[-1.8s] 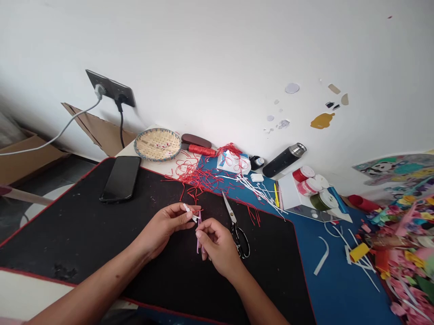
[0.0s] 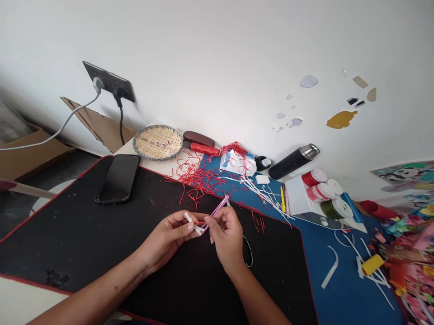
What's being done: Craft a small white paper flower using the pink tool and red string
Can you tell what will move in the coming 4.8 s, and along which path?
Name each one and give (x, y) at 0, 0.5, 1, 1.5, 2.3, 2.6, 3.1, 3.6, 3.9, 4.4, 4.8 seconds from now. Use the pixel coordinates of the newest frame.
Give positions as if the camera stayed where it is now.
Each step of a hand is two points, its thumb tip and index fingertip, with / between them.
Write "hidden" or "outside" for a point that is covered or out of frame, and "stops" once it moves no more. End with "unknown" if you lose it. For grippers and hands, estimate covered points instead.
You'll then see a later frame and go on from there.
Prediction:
pink curved tweezers: (216, 213) (211, 211) (204, 213) (201, 219) (212, 216) (211, 230) (204, 246) (207, 229) (210, 228) (215, 225) (213, 229)
small folded white paper with red string: (193, 224) (194, 222) (195, 222) (191, 221) (179, 208) (184, 213) (185, 215) (187, 214) stops
left hand: (197, 225)/(196, 224) (197, 220)/(196, 222) (198, 222)/(200, 224) (191, 220)/(193, 222) (180, 205)/(182, 206) (187, 212)/(190, 210) (189, 215)/(192, 213) (192, 212)/(192, 213) (191, 210)/(191, 210) (193, 214)/(196, 212) (191, 211)/(195, 209)
right hand: (207, 215)/(215, 219) (208, 211)/(213, 213) (211, 206)/(204, 206) (202, 216)/(197, 210) (206, 222)/(202, 219) (206, 233)/(201, 234) (202, 247)/(194, 254) (215, 229)/(207, 223) (206, 233)/(204, 223) (201, 226)/(198, 223) (204, 231)/(201, 227)

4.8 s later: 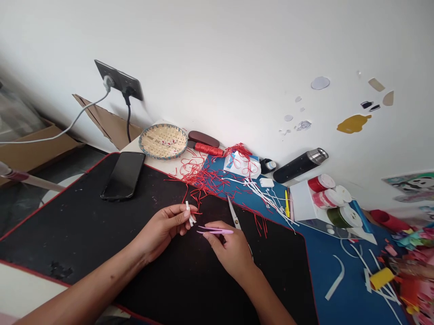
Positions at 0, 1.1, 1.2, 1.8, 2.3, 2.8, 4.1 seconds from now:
small folded white paper with red string: (190, 214) (193, 216) (192, 217) (193, 221) (193, 222) (193, 222) (201, 238)
left hand: (194, 212)/(197, 210) (196, 215)/(200, 212) (196, 215)/(200, 212) (196, 218)/(202, 214) (196, 219)/(202, 215) (197, 220)/(202, 215) (209, 237)/(208, 242)
right hand: (205, 233)/(202, 228) (207, 229)/(202, 224) (207, 229)/(202, 225) (202, 233)/(197, 228) (201, 234)/(197, 230) (201, 235)/(196, 231) (204, 237)/(208, 248)

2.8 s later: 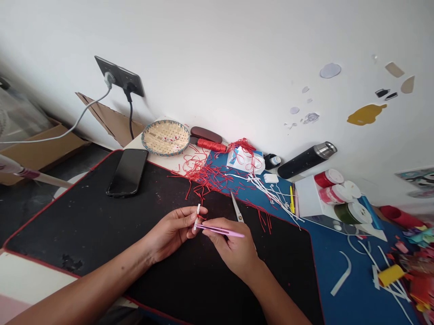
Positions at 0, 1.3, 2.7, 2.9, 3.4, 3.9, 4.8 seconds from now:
pink curved tweezers: (220, 230) (217, 229) (211, 225) (208, 235) (204, 236) (210, 256) (215, 271)
small folded white paper with red string: (197, 218) (204, 233) (199, 222) (200, 222) (198, 225) (198, 226) (203, 236)
left hand: (200, 216)/(206, 211) (212, 233)/(212, 237) (207, 233)/(207, 226) (208, 234)/(207, 227) (204, 226)/(203, 224) (206, 229)/(203, 228) (206, 241)/(208, 245)
right hand: (204, 231)/(200, 227) (208, 232)/(212, 243) (210, 230)/(211, 227) (206, 236)/(201, 232) (202, 237)/(199, 244) (200, 246)/(201, 258) (199, 250)/(203, 266)

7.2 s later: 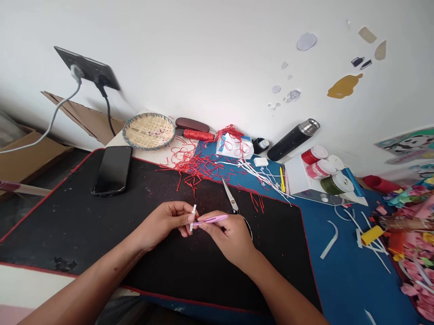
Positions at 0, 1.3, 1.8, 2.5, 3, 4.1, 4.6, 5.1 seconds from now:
pink curved tweezers: (211, 220) (209, 210) (210, 209) (213, 212) stops
small folded white paper with red string: (193, 218) (196, 220) (197, 219) (192, 219) (191, 213) (190, 208) (193, 206) (191, 204)
left hand: (200, 217)/(198, 221) (202, 225)/(202, 226) (202, 220)/(203, 225) (198, 217)/(200, 218) (196, 212)/(196, 213) (195, 205)/(192, 207) stops
right hand: (200, 223)/(194, 225) (201, 207)/(204, 218) (205, 204)/(206, 218) (207, 217)/(204, 211) (206, 215)/(201, 215) unknown

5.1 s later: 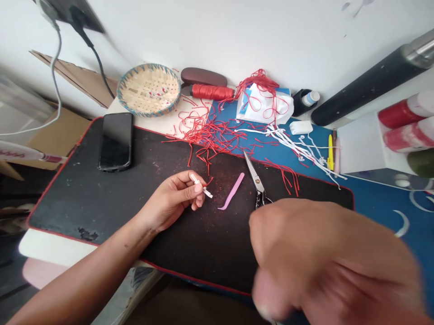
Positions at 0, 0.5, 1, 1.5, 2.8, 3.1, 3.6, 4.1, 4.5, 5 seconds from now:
small folded white paper with red string: (202, 187) (203, 188) (209, 191) (209, 190) (214, 200) (215, 198) (212, 198) (211, 198) stops
left hand: (206, 187)/(204, 187) (208, 190)/(205, 188) (211, 191)/(207, 189) (214, 192)/(209, 192) (216, 196)/(213, 201) (216, 197)/(219, 196) (217, 200)/(221, 197) (216, 196)/(212, 200) (211, 194)/(210, 203) (213, 194)/(208, 207)

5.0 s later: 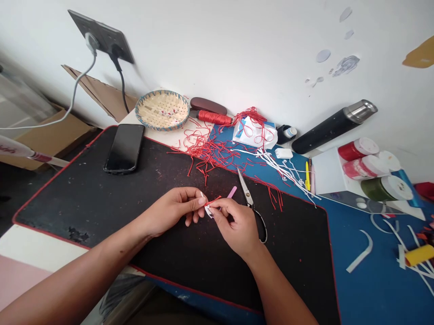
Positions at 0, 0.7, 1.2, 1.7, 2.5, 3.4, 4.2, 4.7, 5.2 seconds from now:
left hand: (211, 199)/(204, 212) (211, 201)/(206, 214) (211, 202)/(205, 212) (212, 203)/(205, 212) (207, 193)/(203, 198) (211, 206)/(213, 195) (207, 203)/(206, 205) (206, 202)/(205, 204) (208, 205)/(211, 195)

